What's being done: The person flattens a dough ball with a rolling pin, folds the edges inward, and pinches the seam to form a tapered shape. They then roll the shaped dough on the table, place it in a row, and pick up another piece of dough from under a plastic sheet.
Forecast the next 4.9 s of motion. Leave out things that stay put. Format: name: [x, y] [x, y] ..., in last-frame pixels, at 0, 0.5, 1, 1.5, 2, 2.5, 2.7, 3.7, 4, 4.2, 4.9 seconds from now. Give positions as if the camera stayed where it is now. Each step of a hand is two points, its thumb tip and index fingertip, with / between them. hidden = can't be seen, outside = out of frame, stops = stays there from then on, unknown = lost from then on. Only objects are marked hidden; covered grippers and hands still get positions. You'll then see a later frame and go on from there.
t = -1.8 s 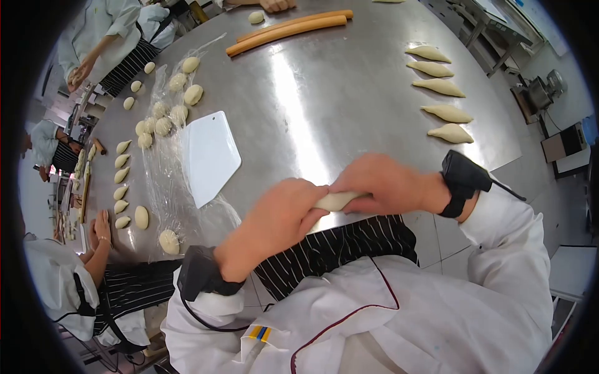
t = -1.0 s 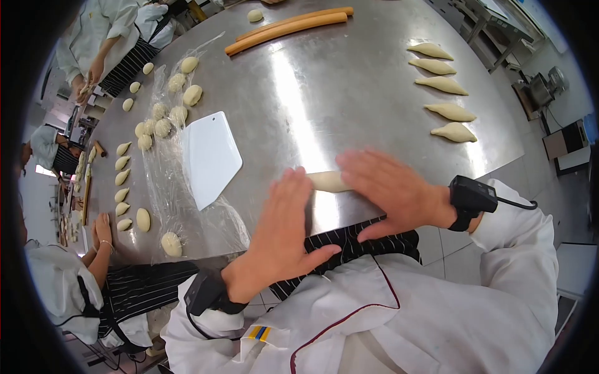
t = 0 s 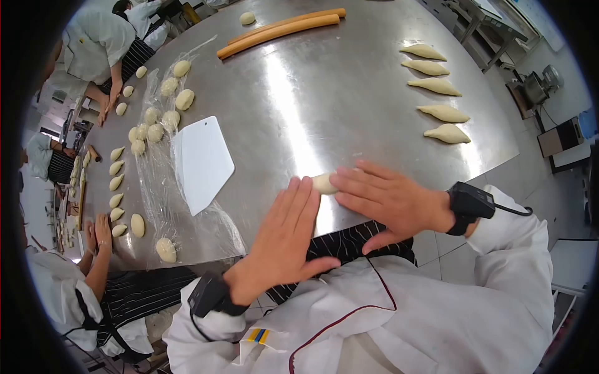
tapered dough piece: [325, 183] [314, 141] [319, 172] [326, 187] [316, 133] [331, 190] [332, 185] [317, 187] [323, 189] [314, 150] [311, 168]
left hand: [331, 248]/[305, 187] [298, 168]/[291, 142] [332, 224]/[305, 159] [302, 201]/[301, 176] [329, 162]/[289, 102] [326, 233]/[293, 177] [315, 202]/[305, 182] [311, 237]/[274, 181] [298, 198]/[295, 176] [286, 174]/[284, 154] [324, 221]/[284, 158]
right hand: [362, 237]/[341, 177] [341, 160]/[325, 125] [342, 222]/[322, 156] [349, 190]/[336, 174] [317, 150]/[312, 93] [358, 222]/[352, 160] [351, 201]/[342, 180] [352, 225]/[343, 150] [350, 200]/[343, 178] [346, 167]/[335, 143] [334, 213]/[323, 140]

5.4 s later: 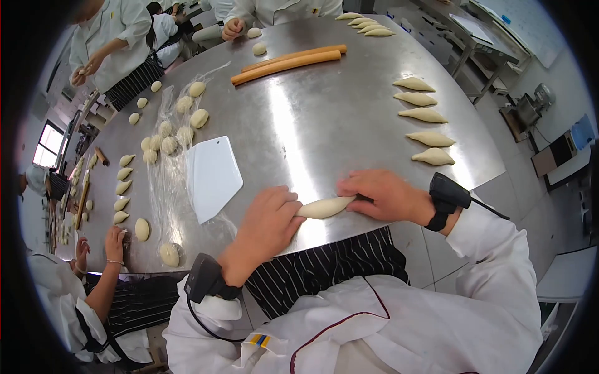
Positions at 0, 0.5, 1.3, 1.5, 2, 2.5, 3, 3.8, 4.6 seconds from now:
tapered dough piece: [324, 208] [310, 158] [322, 206] [325, 204] [312, 154] [314, 163] [325, 205] [418, 110] [411, 72]
left hand: [301, 223]/[298, 198] [304, 186]/[272, 130] [316, 266]/[289, 214] [294, 236]/[286, 196] [288, 177]/[282, 153] [333, 200]/[294, 143] [317, 269]/[300, 219] [394, 118]/[392, 104] [383, 77]/[382, 65]
right hand: [352, 213]/[339, 182] [321, 166]/[321, 115] [355, 246]/[355, 185] [361, 212]/[355, 165] [336, 171]/[326, 132] [309, 189]/[317, 131] [359, 237]/[355, 184] [430, 120]/[425, 108] [425, 83]/[422, 73]

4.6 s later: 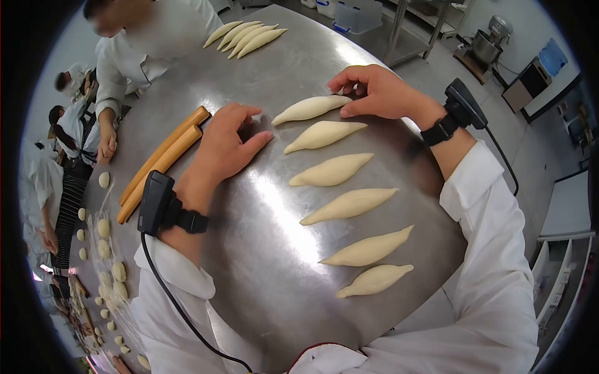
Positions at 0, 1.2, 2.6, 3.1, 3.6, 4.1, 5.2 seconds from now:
left hand: [268, 136]/[262, 113] [287, 149]/[270, 104] outside outside/[164, 373] [148, 372]/[140, 369] [142, 362]/[135, 358] [136, 350]/[129, 343]
right hand: [342, 113]/[333, 93] [337, 119]/[327, 76] [190, 356]/[163, 338] [127, 283]/[113, 265] [123, 277]/[114, 264] [127, 276]/[115, 258] [123, 280]/[114, 266]

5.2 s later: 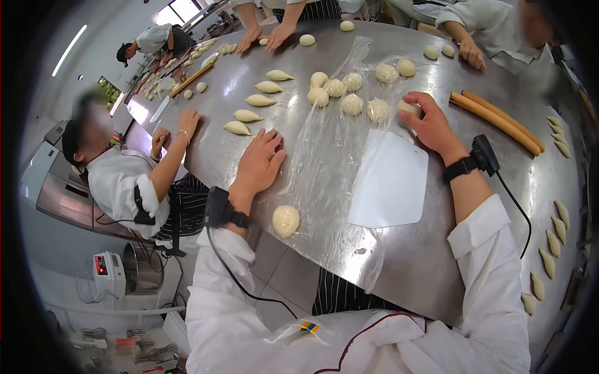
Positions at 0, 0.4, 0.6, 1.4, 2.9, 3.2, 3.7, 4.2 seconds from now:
smooth dough ball: hidden hidden [260, 166] [245, 166] [226, 234] [226, 224] [215, 184] [224, 178]
round dough ball: [409, 108] [408, 111] [410, 110] [396, 115] [417, 108] [418, 109] [394, 112] [394, 112]
clear plastic sheet: [328, 150] [328, 150] [328, 150] [328, 150] [328, 150] [328, 150] [328, 150] [339, 135]
left hand: [275, 150]/[273, 136] [277, 174]/[281, 159] [261, 158]/[266, 144] [252, 164]/[250, 160] [230, 222]/[228, 214] [230, 211]/[227, 204] [219, 190]/[208, 171] [228, 179]/[224, 168]
right hand: [401, 115]/[405, 99] [401, 118]/[404, 102] [401, 119]/[404, 102] [402, 122]/[404, 106] [410, 116]/[410, 103] [410, 116]/[409, 103] [365, 126]/[363, 106] [310, 195]/[310, 189]

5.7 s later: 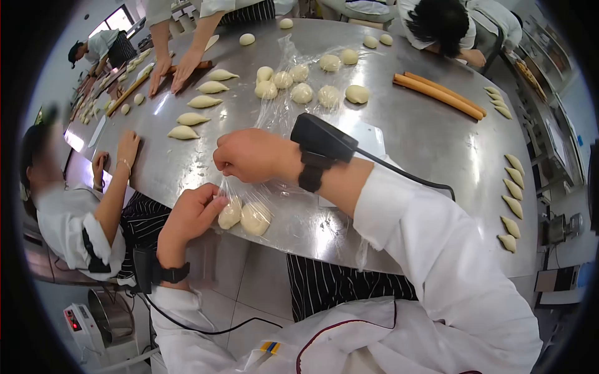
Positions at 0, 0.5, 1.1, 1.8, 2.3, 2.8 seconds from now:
round dough ball: [357, 93] [357, 93] [365, 88] [387, 106] [282, 98] hidden
clear plastic sheet: [276, 178] [281, 159] [284, 146] [285, 140] [280, 157] [299, 115]
left hand: [220, 198]/[219, 200] [198, 186]/[190, 188] [233, 141]/[228, 135] [237, 151]/[231, 144] [240, 154]/[243, 148] [233, 193]/[232, 171]
right hand: [228, 174]/[229, 170] [293, 130]/[277, 121] [360, 83]/[358, 76] [363, 90]/[371, 97] [287, 97]/[270, 84] [249, 181]/[249, 172]

